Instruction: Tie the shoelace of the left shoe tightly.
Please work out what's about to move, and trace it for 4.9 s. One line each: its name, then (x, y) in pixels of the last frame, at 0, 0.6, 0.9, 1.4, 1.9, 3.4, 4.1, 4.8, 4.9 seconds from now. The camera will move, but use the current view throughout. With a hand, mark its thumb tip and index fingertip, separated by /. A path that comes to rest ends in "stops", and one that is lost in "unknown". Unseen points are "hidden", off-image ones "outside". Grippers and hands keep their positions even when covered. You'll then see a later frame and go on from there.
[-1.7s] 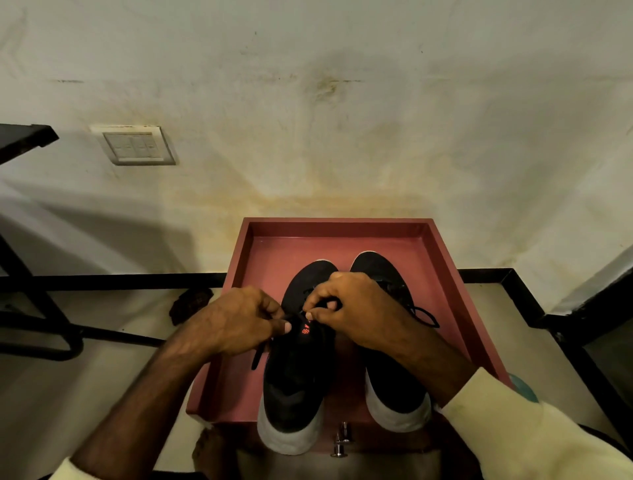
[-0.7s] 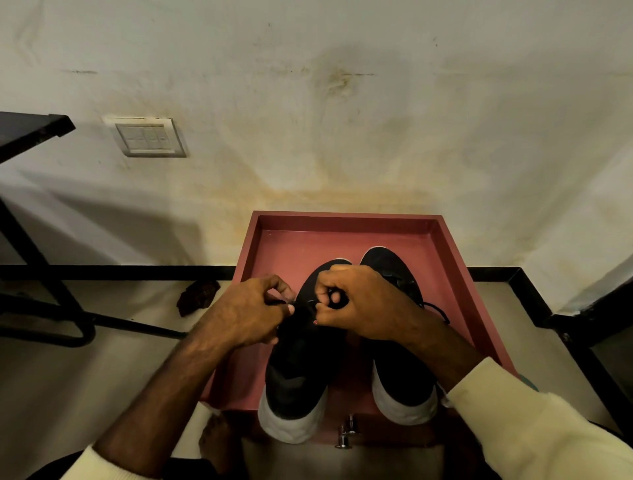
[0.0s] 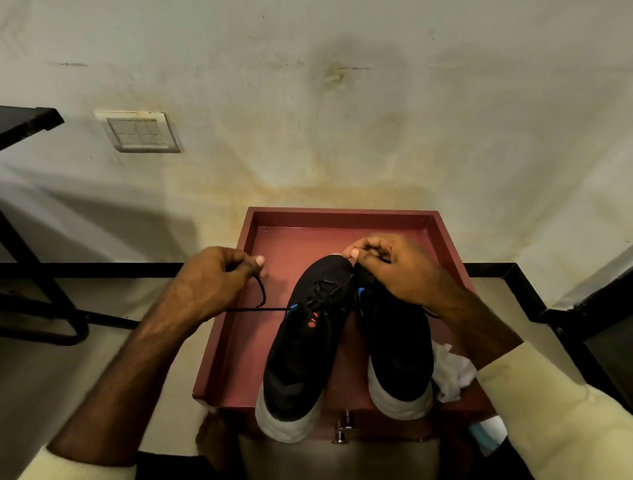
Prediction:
black sneaker with white sole: (304, 346) (316, 336) stops
black shoelace: (316, 300) (310, 291) (306, 289) (313, 282) (320, 257) (301, 257) (317, 261) (296, 300) (296, 300)
left hand: (266, 257)/(269, 276) (203, 208)/(223, 208) (285, 199)/(292, 174) (357, 192)/(358, 154) (316, 241)/(332, 232) (309, 237)/(304, 229) (317, 239)/(314, 235) (189, 302)/(179, 322) (186, 311)/(177, 329)
right hand: (354, 251)/(344, 254) (375, 234)/(364, 235) (332, 248)/(322, 239) (325, 238)/(325, 219) (342, 226)/(336, 217) (320, 249)/(335, 211) (320, 253)/(326, 238) (405, 225)/(396, 269) (402, 237)/(401, 280)

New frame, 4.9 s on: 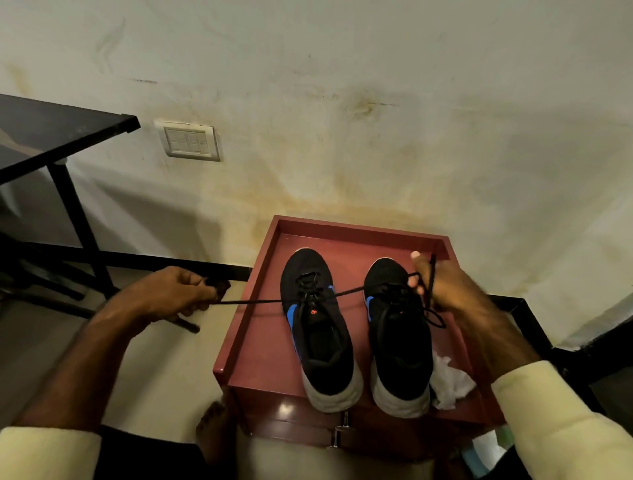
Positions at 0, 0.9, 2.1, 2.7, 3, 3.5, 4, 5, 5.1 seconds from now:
black shoelace: (313, 296) (327, 297) (323, 284) (322, 284) (324, 286) (325, 287) (327, 285) stops
left hand: (217, 295)/(208, 308) (315, 299)/(313, 304) (304, 275)/(312, 268) (313, 274)/(316, 268) (324, 283)/(325, 275) (328, 280)/(322, 279) (325, 280)/(324, 282) (328, 284)/(326, 278) (328, 286)/(326, 281)
right hand: (412, 252)/(408, 290) (350, 296)/(342, 287) (331, 273)/(329, 261) (327, 280)/(332, 273) (321, 288)/(332, 273) (326, 282)/(324, 282) (328, 287)/(324, 280) (329, 295)/(328, 293) (331, 290)/(330, 284)

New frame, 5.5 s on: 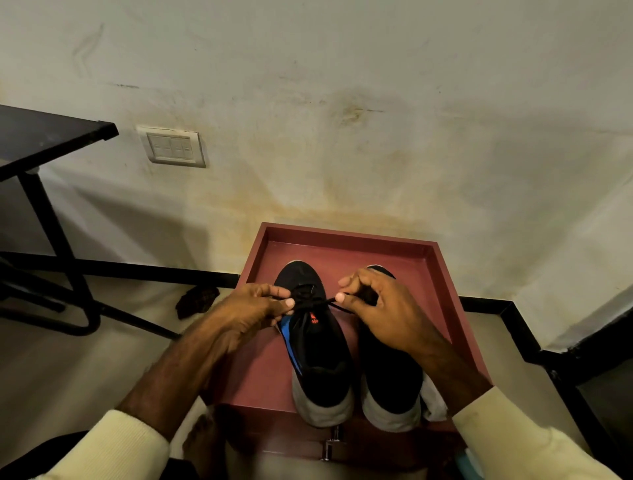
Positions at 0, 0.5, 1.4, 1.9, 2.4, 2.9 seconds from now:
black sneaker with white sole: (388, 356) (390, 348) (378, 345) (378, 369) stops
black shoelace: (313, 304) (323, 303) (323, 303) (334, 298) (322, 294) (324, 295)
left hand: (294, 307)/(293, 299) (291, 297)/(287, 312) (309, 300)/(302, 297) (319, 334)/(322, 288) (310, 331)/(323, 279) (326, 317)/(328, 279)
right hand: (338, 299)/(348, 304) (393, 287)/(403, 303) (383, 297)/(380, 319) (341, 338)/(342, 323) (329, 306)/(328, 303) (327, 306)/(328, 303)

